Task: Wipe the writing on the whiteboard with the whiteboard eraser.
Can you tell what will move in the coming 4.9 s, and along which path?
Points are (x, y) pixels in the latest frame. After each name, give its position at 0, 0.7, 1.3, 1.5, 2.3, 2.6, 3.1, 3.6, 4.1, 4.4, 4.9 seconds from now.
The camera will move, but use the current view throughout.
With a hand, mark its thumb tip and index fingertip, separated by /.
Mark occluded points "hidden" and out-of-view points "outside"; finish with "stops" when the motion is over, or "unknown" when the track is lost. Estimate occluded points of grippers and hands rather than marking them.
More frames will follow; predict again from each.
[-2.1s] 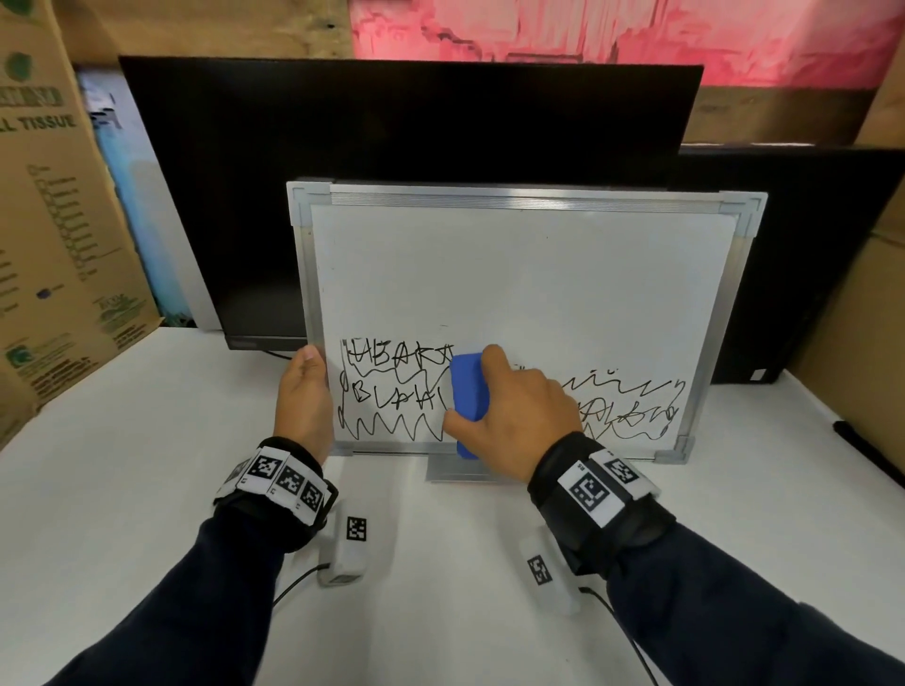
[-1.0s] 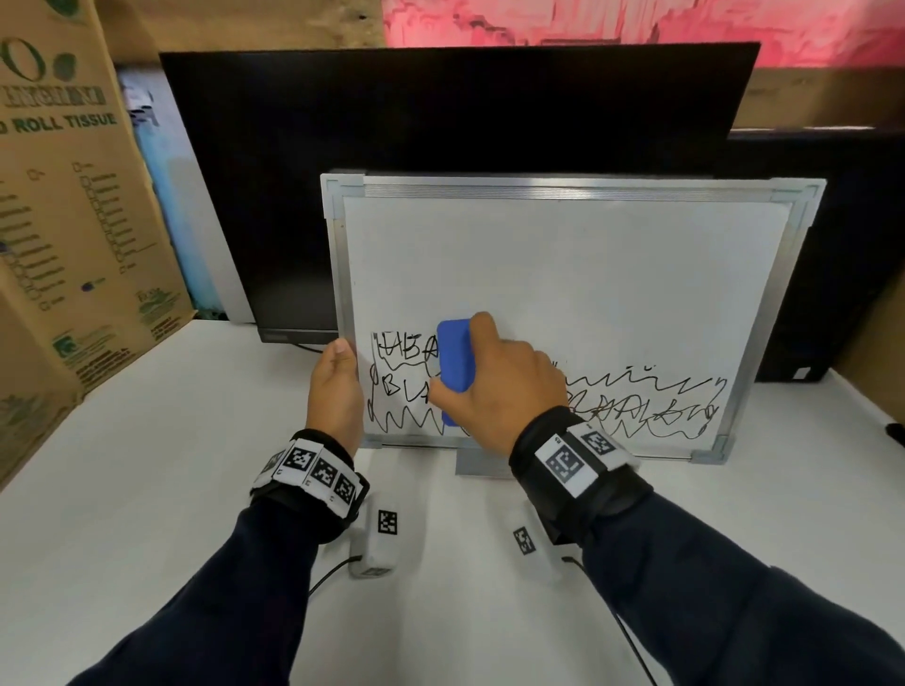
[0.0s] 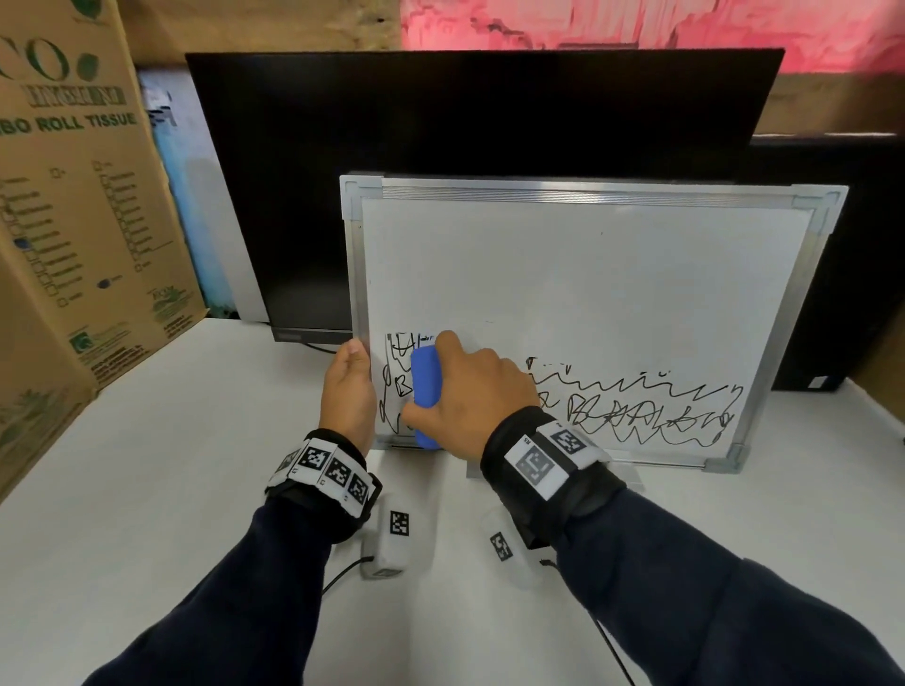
blue whiteboard eraser: (427, 396) (403, 371) (392, 376) (388, 395) (384, 406) (388, 396) (404, 403) (433, 413) (472, 391) (489, 396) (518, 417)
left hand: (353, 338)/(373, 336) (356, 346)/(377, 340) (355, 351)/(372, 344) (352, 354)/(376, 348) (356, 354)/(382, 347) (354, 356)/(382, 348) (355, 357)/(383, 344) (355, 340)/(380, 336) (356, 331)/(362, 332) (354, 331)/(367, 333) (353, 342)/(370, 340)
right hand: (412, 400)/(445, 358) (385, 377)/(423, 336) (376, 385)/(412, 342) (374, 400)/(407, 357) (372, 411)/(401, 368) (374, 403)/(406, 360) (389, 411)/(421, 370) (415, 421)/(449, 383) (453, 398)/(487, 356) (468, 404)/(504, 364) (498, 422)/(536, 388)

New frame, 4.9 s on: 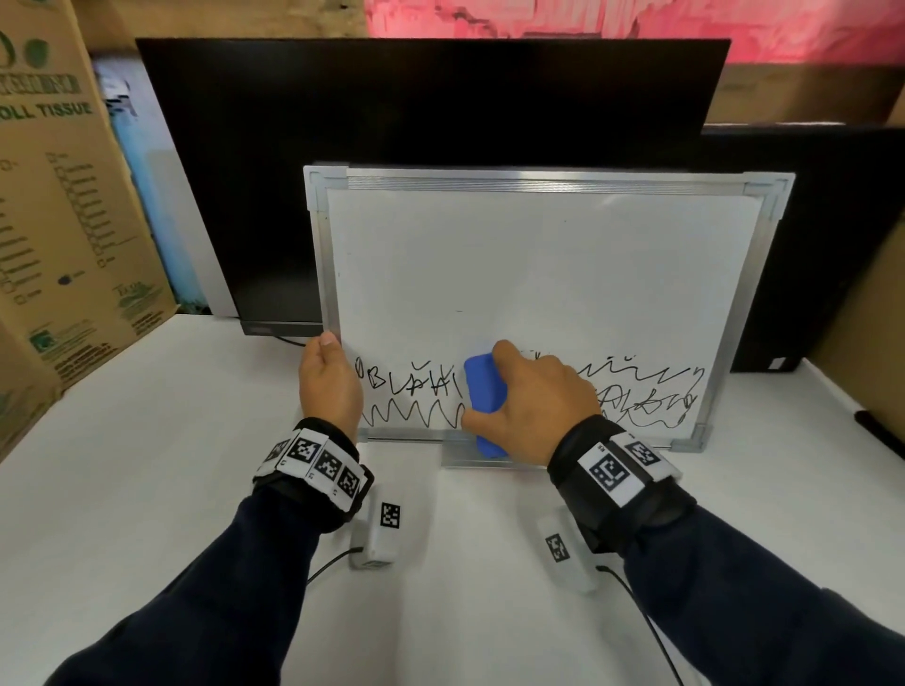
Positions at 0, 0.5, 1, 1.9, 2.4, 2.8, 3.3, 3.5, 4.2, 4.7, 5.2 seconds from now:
blue whiteboard eraser: (486, 403) (524, 378) (546, 405) (597, 383) (627, 400) (625, 410) (661, 408) (677, 399) (695, 396) (685, 418) (654, 401)
left hand: (323, 334)/(341, 332) (381, 326)/(349, 271) (476, 321)/(473, 255) (470, 304)/(494, 163) (462, 303)/(489, 170) (461, 300)/(486, 169) (459, 283)/(490, 165) (459, 280)/(489, 166) (452, 283)/(486, 169) stops
right hand: (467, 409)/(503, 374) (501, 390)/(542, 359) (529, 413)/(566, 376) (575, 390)/(616, 359) (607, 405)/(646, 373) (608, 417)/(639, 376) (640, 419)/(680, 387) (654, 412)/(699, 383) (671, 404)/(716, 375) (665, 425)/(700, 390) (636, 407)/(675, 378)

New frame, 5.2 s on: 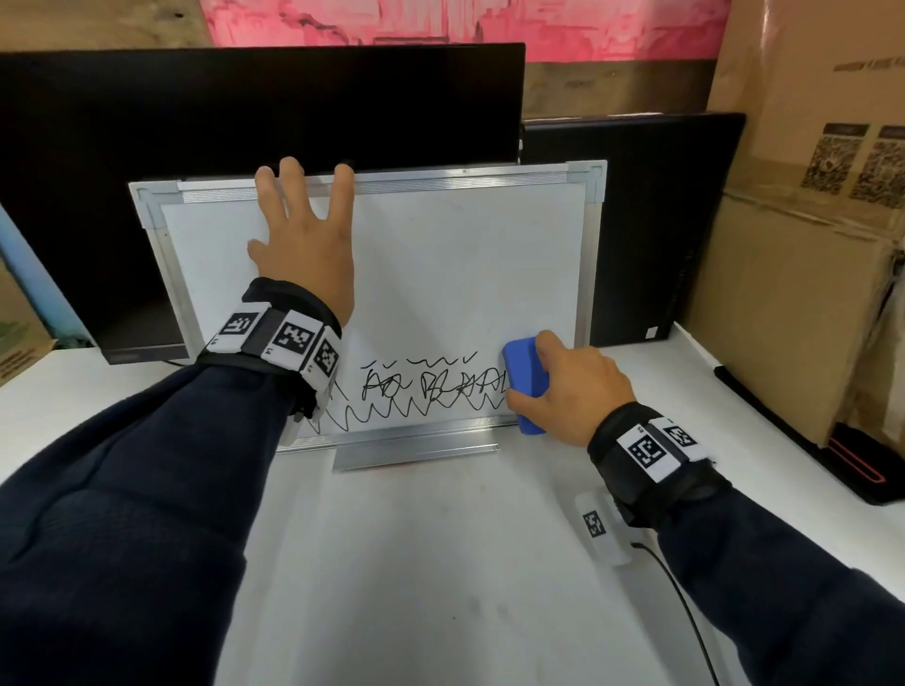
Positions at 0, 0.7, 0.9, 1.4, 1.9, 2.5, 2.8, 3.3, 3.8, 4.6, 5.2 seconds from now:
blue whiteboard eraser: (526, 382) (491, 403) (482, 387) (451, 388) (433, 409) (402, 417) (388, 416) (377, 426) (362, 407) (336, 423) (311, 439)
left hand: (324, 296)/(330, 179) (345, 308)/(334, 176) (343, 312)/(334, 177) (342, 310)/(332, 173) (343, 301)/(310, 172) (334, 294)/(303, 172) (334, 293)/(279, 187) (270, 282)/(178, 203) (189, 352)/(216, 348) stops
right hand: (509, 390)/(543, 357) (472, 410)/(501, 374) (463, 395)/(495, 357) (435, 396)/(466, 367) (415, 412)/(448, 386) (383, 421)/(414, 392) (369, 423)/(401, 395) (361, 431)/(392, 405) (341, 413)/(376, 373) (321, 425)/(339, 372) (298, 444)/(312, 388)

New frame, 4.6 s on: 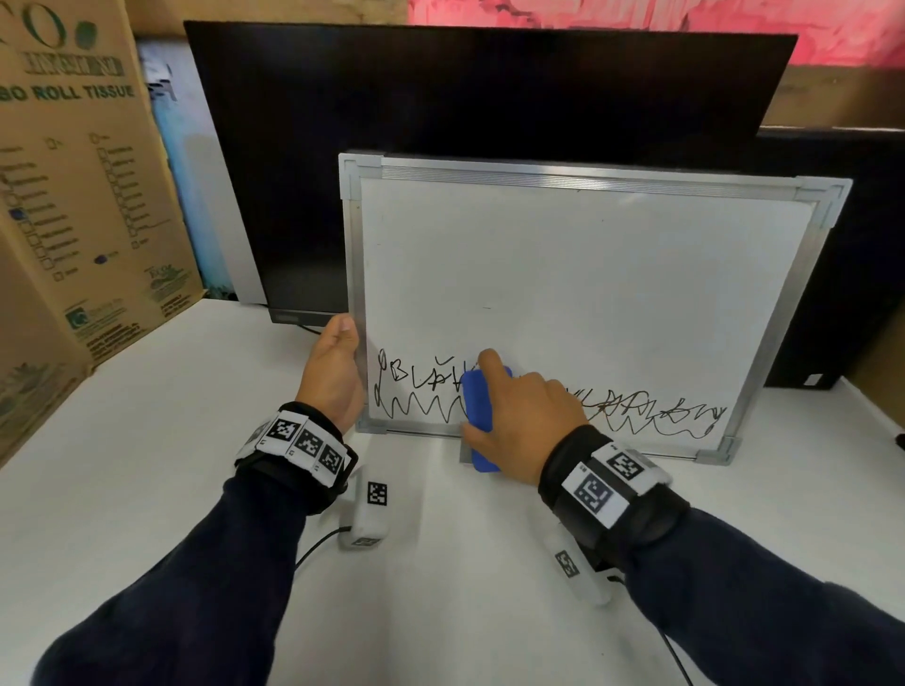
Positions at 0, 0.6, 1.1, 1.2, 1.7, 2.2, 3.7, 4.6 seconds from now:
blue whiteboard eraser: (481, 417) (451, 428) (435, 399) (430, 422) (415, 397) (395, 418) (394, 413) (428, 410)
left hand: (349, 321)/(376, 321) (351, 322)/(376, 320) (351, 321)/(377, 319) (351, 322)/(376, 318) (350, 327)/(377, 320) (351, 339)/(370, 325) stops
right hand: (466, 416)/(490, 366) (439, 430)/(457, 376) (420, 399)/(448, 352) (415, 417)/(439, 368) (402, 400)/(427, 351) (384, 420)/(401, 370) (386, 423)/(398, 375) (420, 419)/(432, 370)

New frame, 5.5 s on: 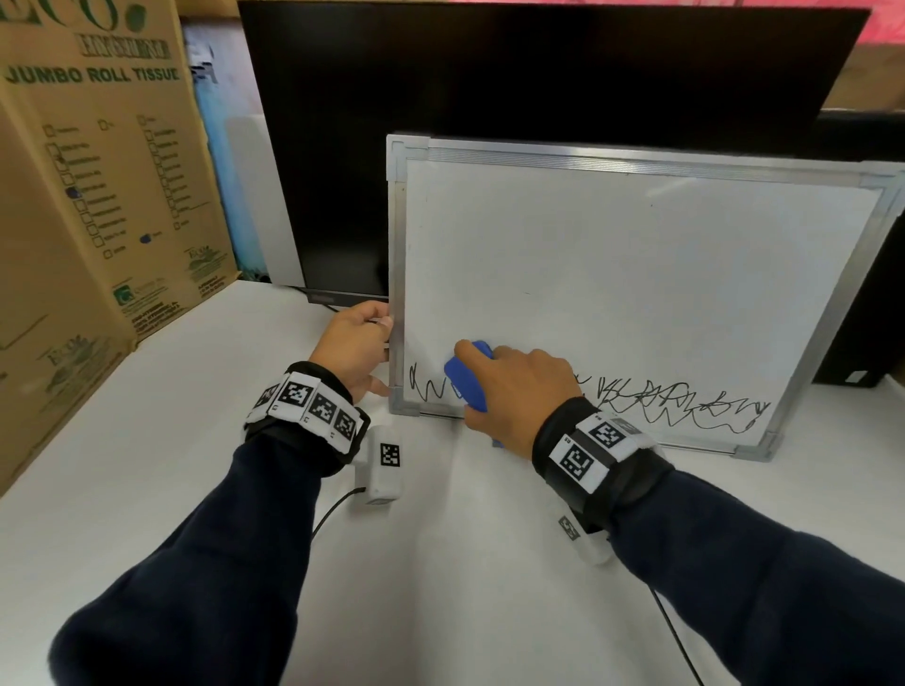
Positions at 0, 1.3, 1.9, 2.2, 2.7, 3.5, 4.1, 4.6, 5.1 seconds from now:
blue whiteboard eraser: (471, 382) (463, 376) (549, 385) (524, 400) (531, 408) (548, 403) (536, 412) (562, 411) (578, 384)
left hand: (388, 318)/(411, 318) (387, 315)/(411, 317) (384, 318)/(410, 313) (385, 316)/(411, 313) (388, 315)/(411, 314) (390, 313)/(412, 313) (390, 313)/(413, 314) (380, 267)/(363, 218) (573, 213)/(565, 131)
right hand: (471, 402)/(471, 358) (473, 399)/(457, 358) (548, 405)/(533, 350) (516, 409)/(522, 359) (523, 413)/(539, 361) (534, 402)/(561, 365) (523, 401)/(550, 381) (546, 411)/(581, 372) (598, 425)/(596, 373)

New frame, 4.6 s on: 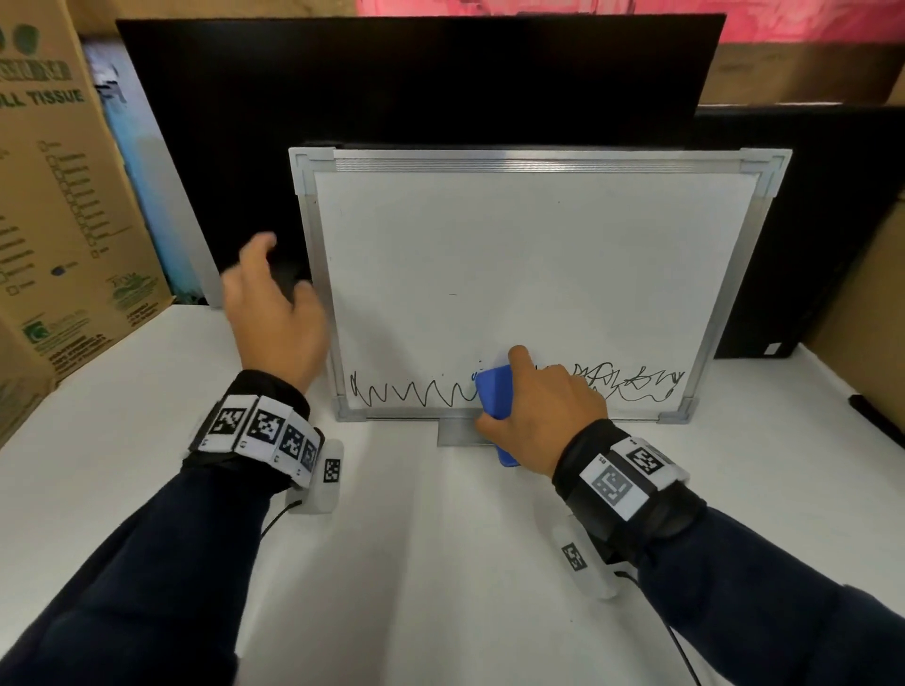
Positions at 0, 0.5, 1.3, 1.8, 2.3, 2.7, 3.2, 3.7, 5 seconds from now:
blue whiteboard eraser: (498, 410) (513, 382) (495, 373) (577, 372) (597, 375) (578, 373) (658, 370) (663, 375) (671, 379)
left hand: (302, 284)/(279, 236) (485, 218)/(469, 140) (477, 223)/(469, 151) (470, 232)/(469, 152) (468, 234)/(471, 148) (471, 236)/(472, 150) (471, 237)/(468, 153) (471, 239)/(468, 153) (594, 245)/(586, 144)
right hand: (482, 413)/(514, 370) (536, 420)/(529, 370) (519, 405)/(505, 361) (593, 404)/(586, 362) (611, 410)/(606, 365) (599, 410)/(593, 368) (663, 403)/(666, 356) (673, 403)/(668, 360) (676, 380)/(670, 360)

